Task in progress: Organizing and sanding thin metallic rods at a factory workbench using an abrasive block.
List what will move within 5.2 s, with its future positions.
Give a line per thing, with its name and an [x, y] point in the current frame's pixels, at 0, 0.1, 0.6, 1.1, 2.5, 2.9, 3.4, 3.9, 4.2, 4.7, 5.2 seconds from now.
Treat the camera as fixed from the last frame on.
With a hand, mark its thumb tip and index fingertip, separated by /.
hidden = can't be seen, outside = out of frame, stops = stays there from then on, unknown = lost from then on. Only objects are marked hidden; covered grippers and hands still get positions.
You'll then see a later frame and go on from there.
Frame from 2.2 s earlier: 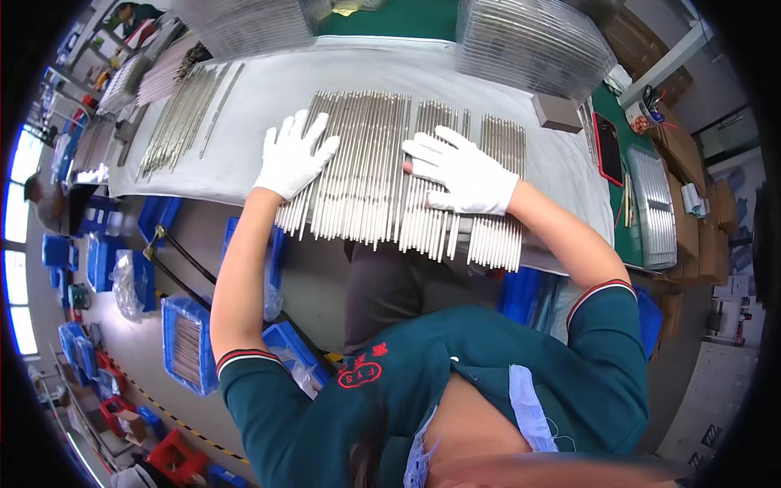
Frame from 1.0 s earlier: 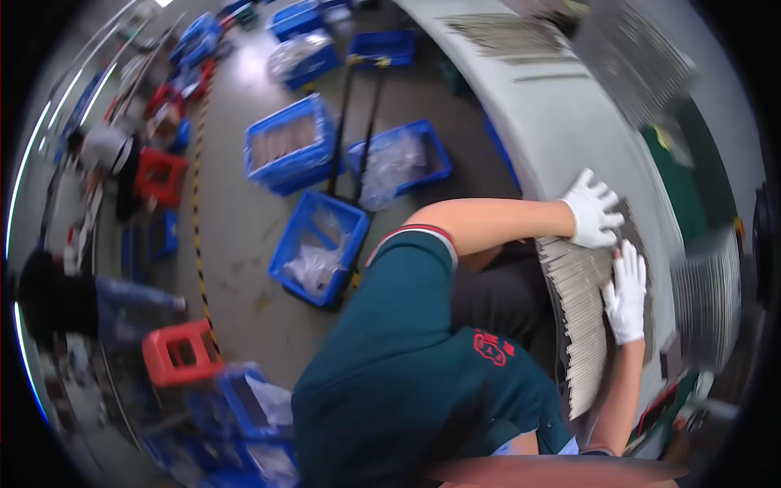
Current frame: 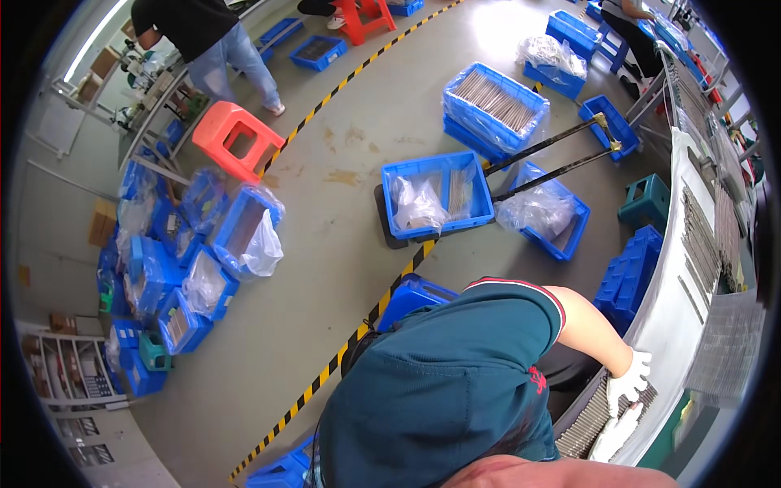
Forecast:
row of thin metal rods: [600, 417] [601, 419] [564, 447] [574, 433] [568, 447] [562, 456] [562, 446] [571, 457] [573, 449] stops
left hand: [607, 416]/[629, 402] [604, 419]/[626, 405] [582, 439]/[604, 433] [636, 359]/[652, 345] [611, 404]/[633, 383] [599, 421]/[622, 398] [621, 377]/[638, 373] [570, 411]/[593, 411] [548, 400]/[580, 403] [528, 424]/[556, 438] [503, 448]/[529, 464]
right hand: [615, 419]/[634, 405] [607, 429]/[628, 416] [554, 478]/[578, 466] [507, 485]/[534, 487] outside [510, 487]/[537, 486] [592, 395]/[619, 389] [614, 458]/[626, 443] [665, 432]/[659, 404] [644, 453]/[643, 421] [622, 476]/[622, 445]

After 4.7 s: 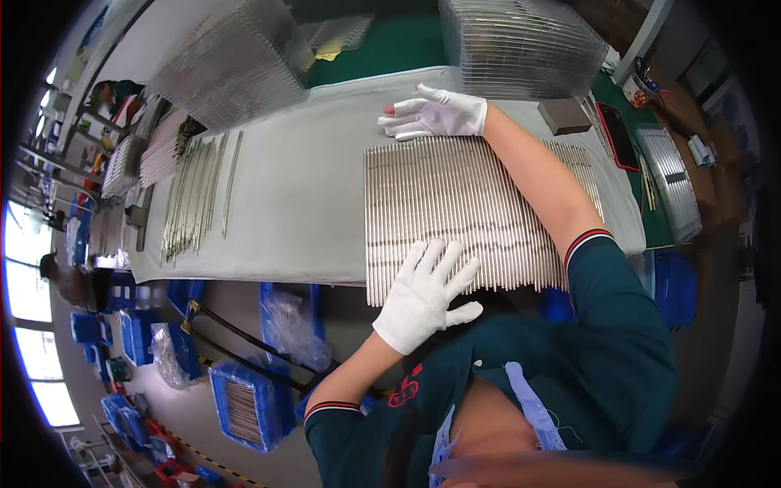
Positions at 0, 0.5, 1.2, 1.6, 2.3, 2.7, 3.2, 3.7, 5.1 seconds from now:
row of thin metal rods: [476, 213] [460, 211] [473, 212] [481, 212] [469, 210] [468, 210] [474, 215] [476, 223] [484, 209]
left hand: [477, 311]/[473, 260] [516, 299]/[518, 249] [556, 299]/[571, 256] [573, 291]/[586, 256] [599, 289]/[607, 253] [597, 288]/[602, 253] [587, 291]/[591, 249] [572, 294]/[568, 242] [376, 322]/[342, 298]
right hand: [409, 80]/[381, 114] [453, 84]/[422, 112] [500, 90]/[484, 110] [543, 88]/[514, 98] [543, 106]/[525, 121] [552, 106]/[534, 119] [551, 114]/[535, 123] [532, 144]/[531, 138] [577, 246]/[582, 215]

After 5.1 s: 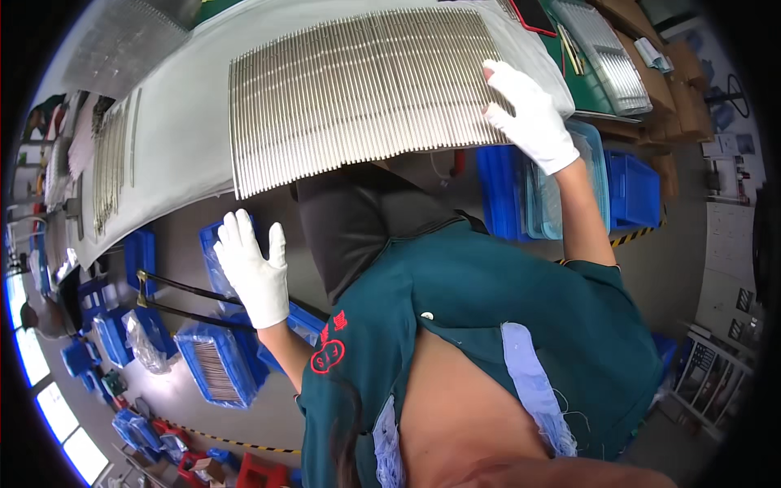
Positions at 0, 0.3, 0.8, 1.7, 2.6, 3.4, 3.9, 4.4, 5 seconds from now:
gray-brown abrasive block: hidden hidden outside [339, 8] [329, 7] stops
left hand: [275, 227]/[238, 209] [273, 239]/[235, 222] [267, 227]/[232, 207] [253, 120]/[241, 104] [237, 129]/[228, 111] stops
right hand: [485, 109]/[485, 76] [475, 38]/[483, 3] outside [344, 26]/outside [485, 153]/[479, 169] [488, 160]/[479, 173] [494, 158]/[474, 172] [493, 157]/[469, 175] [491, 167]/[467, 187]

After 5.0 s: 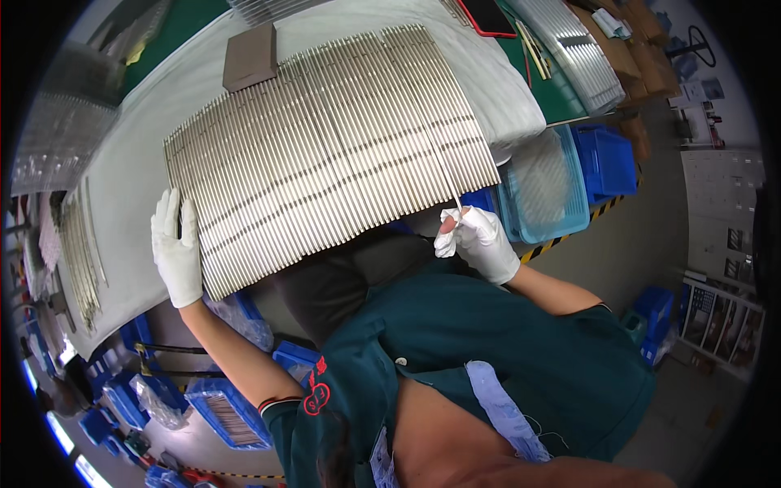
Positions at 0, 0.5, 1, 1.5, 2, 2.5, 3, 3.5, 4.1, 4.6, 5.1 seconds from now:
row of thin metal rods: [327, 154] [327, 154] [327, 154] [327, 154] [327, 154] [327, 154] [327, 154] [327, 154] [309, 152] [304, 153] [304, 157]
single thin metal rod: [427, 124] [427, 121] [403, 123] [390, 131] [384, 130] [447, 73] outside outside hidden hidden hidden
right hand: [459, 205]/[437, 228] [455, 204]/[442, 225] [434, 206]/[418, 226] [414, 224]/[409, 241] [419, 224]/[406, 240] [488, 158]/[480, 177] [467, 5]/[460, 14] [445, 9]/[467, 11] [397, 132]/[364, 86] [278, 78]/[257, 29] [268, 88]/[253, 33]

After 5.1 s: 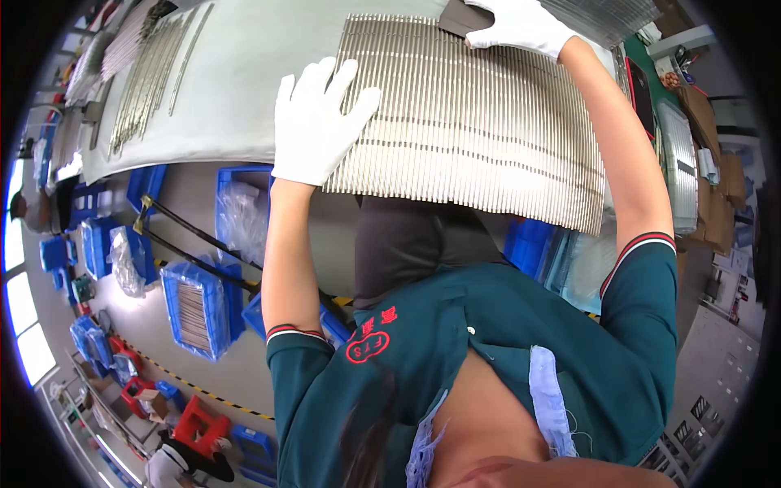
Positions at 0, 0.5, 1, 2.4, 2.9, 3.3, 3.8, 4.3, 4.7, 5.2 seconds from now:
row of thin metal rods: [470, 120] [471, 118] [464, 120] [466, 124] [468, 127] [458, 126] [457, 126] [457, 129] [455, 129] [465, 130]
gray-brown abrasive block: [465, 17] [619, 54] [646, 72] [649, 74] [652, 75] [653, 76] [653, 77] [655, 92] hidden hidden
left hand: [370, 100]/[347, 67] [364, 108]/[388, 86] [331, 103]/[352, 81] [350, 119]/[380, 99] [359, 119]/[386, 102] [472, 147]/[467, 88] [377, 134]/[404, 112] [424, 140]/[431, 92] [514, 166]/[518, 113] [516, 169]/[525, 117]
right hand: [467, 44]/outside [608, 60]/[630, 40] [635, 80]/[658, 76] [640, 76]/[660, 77] [637, 77]/[667, 83] [638, 84]/[668, 89] [641, 85]/[669, 91] [640, 77]/[673, 80] [641, 84]/[667, 83] [632, 74]/[667, 82]

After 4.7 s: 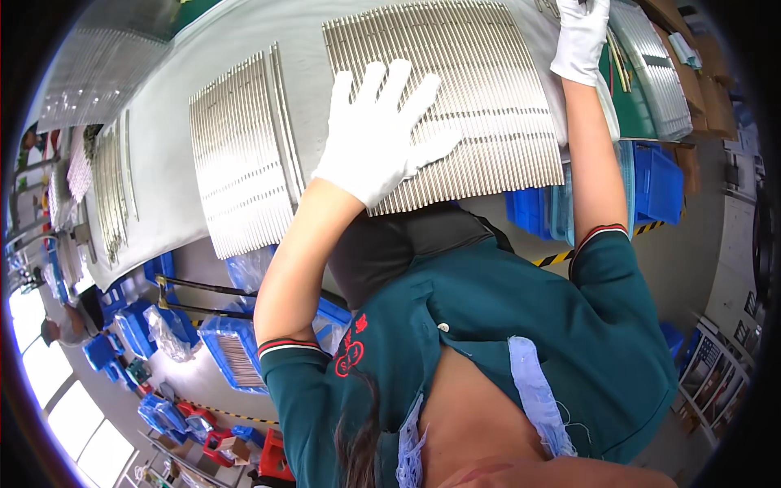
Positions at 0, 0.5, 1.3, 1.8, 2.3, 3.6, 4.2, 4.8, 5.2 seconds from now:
row of thin metal rods: [378, 122] [392, 118] [398, 109] [370, 114] [365, 113] [377, 108] [376, 110] stops
left hand: [442, 139]/[425, 80] [446, 142]/[434, 81] [534, 162]/[540, 105] [452, 204]/[444, 138] [497, 220]/[516, 178] [465, 216]/[472, 159] [490, 211]/[508, 161] [489, 214]/[508, 169] [419, 225]/[420, 172]

